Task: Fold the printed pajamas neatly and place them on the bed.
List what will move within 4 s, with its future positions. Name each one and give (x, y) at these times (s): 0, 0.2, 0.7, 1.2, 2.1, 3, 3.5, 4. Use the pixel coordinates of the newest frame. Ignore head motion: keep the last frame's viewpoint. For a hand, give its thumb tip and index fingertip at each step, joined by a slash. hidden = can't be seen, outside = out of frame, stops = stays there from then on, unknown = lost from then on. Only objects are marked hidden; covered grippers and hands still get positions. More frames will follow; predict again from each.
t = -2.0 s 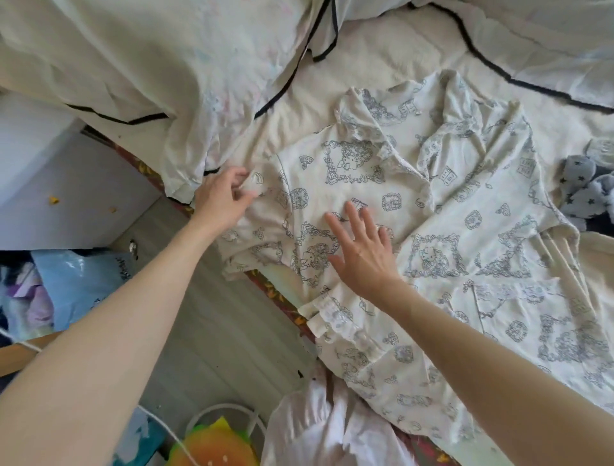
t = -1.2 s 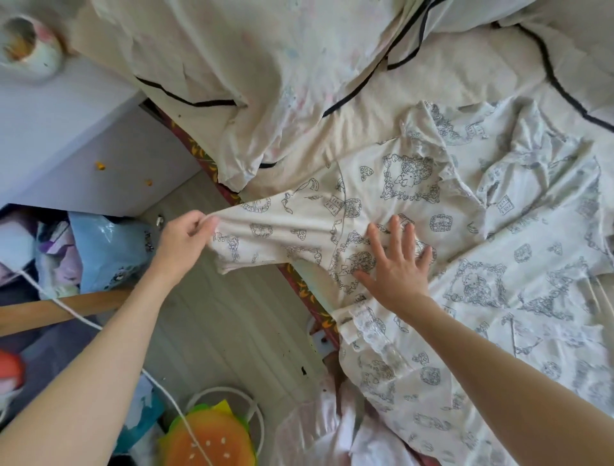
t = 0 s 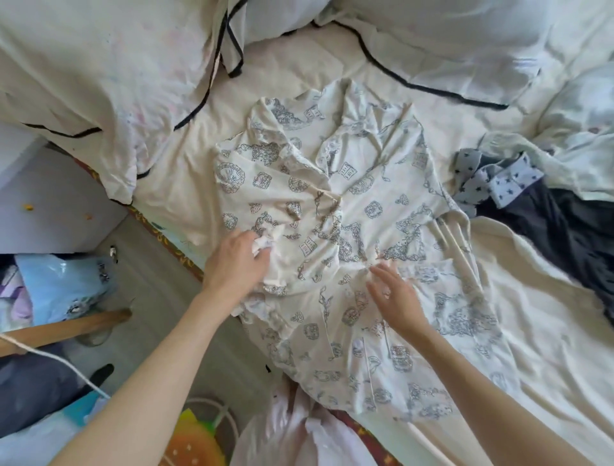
white printed pajama top: (350, 250) (350, 253) (350, 247) (351, 247) (326, 241) (298, 232) (341, 244) (341, 245)
left hand: (266, 243)/(255, 246) (387, 247)/(381, 245) (329, 276)/(347, 248) (305, 276)/(322, 263) (235, 245)/(251, 255) (237, 252)/(244, 254) (323, 264)/(326, 264) (323, 264)/(329, 269)
right hand: (366, 279)/(368, 262) (437, 265)/(418, 266) (444, 268)/(447, 264) (486, 259)/(483, 273) (237, 156)/(249, 150) (253, 142)/(253, 141) (390, 225)/(402, 226) (411, 215)/(419, 220)

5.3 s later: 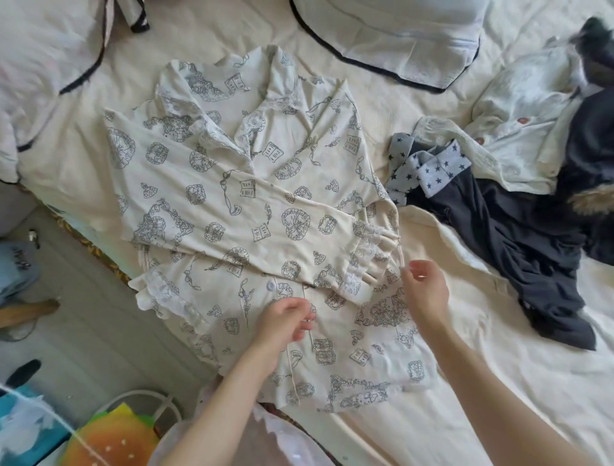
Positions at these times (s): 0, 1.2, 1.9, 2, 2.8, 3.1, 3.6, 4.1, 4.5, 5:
white printed pajama top: (273, 235) (264, 250) (240, 272) (236, 247) (253, 174) (259, 172) (239, 155) (237, 150) stops
left hand: (307, 305)/(309, 303) (195, 372)/(188, 371) (69, 315)/(65, 314) (56, 265)/(55, 264) (78, 159)/(81, 140) (99, 140)/(99, 121) (25, 89)/(23, 78) (123, 120)/(111, 90) (189, 103)/(183, 78) (181, 211)/(177, 186)
right hand: (405, 264)/(410, 260) (398, 347)/(400, 353) (436, 277)/(432, 274) (434, 233)/(433, 234) (405, 124)/(397, 110) (392, 118)/(394, 120) (392, 58)/(393, 57) (333, 77)/(350, 57) (282, 97)/(290, 75) (302, 201)/(305, 178)

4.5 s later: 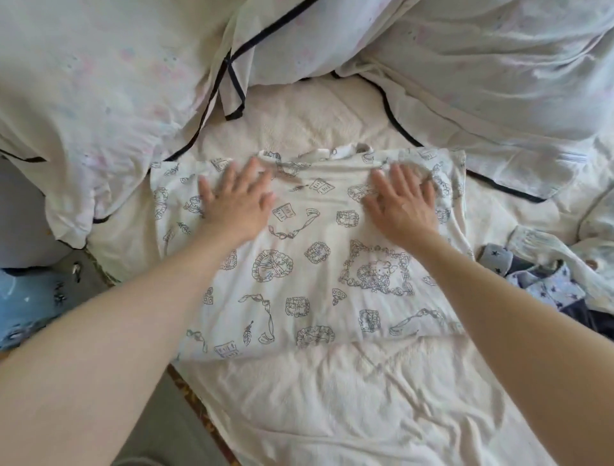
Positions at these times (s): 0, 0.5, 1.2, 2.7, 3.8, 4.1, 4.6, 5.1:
white printed pajama top: (317, 252) (317, 252) (316, 259) (404, 328) (383, 300) (365, 350) (366, 408) (374, 358)
left hand: (269, 190)/(265, 164) (244, 308)/(242, 275) (174, 343)/(176, 339) (465, 376)/(455, 341) (324, 358)/(317, 347) (293, 413)/(292, 404) outside/(288, 417) (304, 335)/(300, 345)
right hand: (366, 194)/(374, 170) (378, 312)/(381, 281) (469, 328)/(477, 328) (496, 369)/(450, 354) (440, 384)/(443, 385) (419, 463)/outside outside (457, 370)/(458, 380)

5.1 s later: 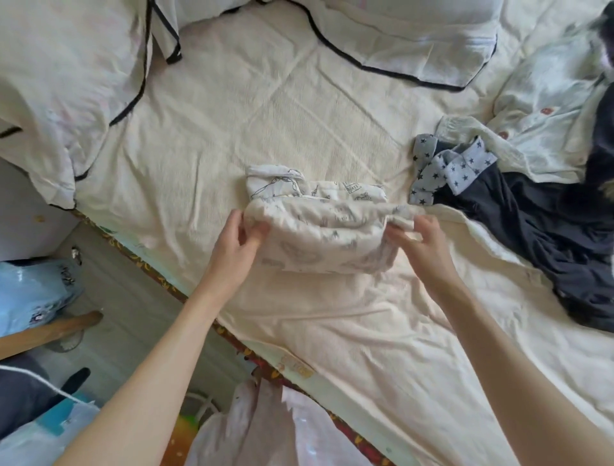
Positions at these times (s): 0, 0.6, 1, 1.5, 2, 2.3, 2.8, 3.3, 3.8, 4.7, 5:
white printed pajama top: (321, 226) (315, 215) (316, 215) (316, 215) (312, 218) (316, 249) outside outside outside outside outside
left hand: (266, 221)/(263, 226) (258, 188)/(242, 197) (304, 209)/(306, 181) (304, 206)/(303, 178) (273, 206)/(251, 175) (268, 231)/(250, 193) (310, 442)/(304, 364) outside outside outside outside
right hand: (387, 224)/(387, 229) (376, 187)/(379, 191) (333, 209)/(339, 183) (338, 210)/(341, 184) (357, 208)/(378, 187) (372, 243)/(391, 214) outside/(522, 455) outside outside outside outside

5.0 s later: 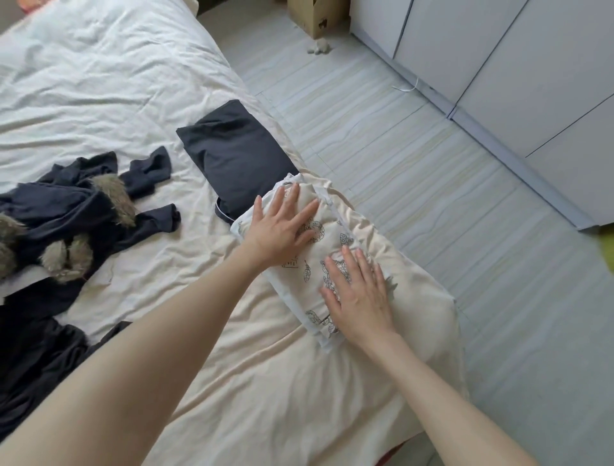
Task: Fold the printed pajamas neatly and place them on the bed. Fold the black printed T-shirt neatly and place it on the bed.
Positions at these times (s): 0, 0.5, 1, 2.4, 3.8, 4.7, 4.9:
black printed T-shirt with star collar: (38, 365) (38, 365) (38, 365) outside hidden hidden hidden
left hand: (313, 227)/(315, 196) (154, 386)/(136, 351) outside unknown
right hand: (324, 285)/(327, 254) (215, 386)/(211, 338) (49, 456)/(45, 414) outside unknown

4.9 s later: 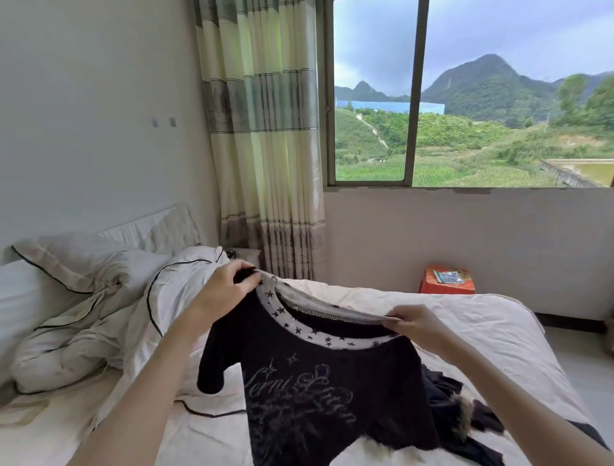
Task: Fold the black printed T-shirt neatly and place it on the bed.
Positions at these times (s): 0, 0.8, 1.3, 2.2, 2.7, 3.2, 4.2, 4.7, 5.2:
black printed T-shirt with star collar: (312, 389) (290, 381) outside outside outside outside outside outside outside
left hand: (262, 271)/(262, 273) (200, 281)/(198, 286) (99, 376)/(109, 388) outside outside outside outside outside outside
right hand: (381, 323)/(387, 331) (340, 282)/(322, 282) (281, 334)/(296, 345) outside outside (180, 411)/(189, 411) outside outside outside

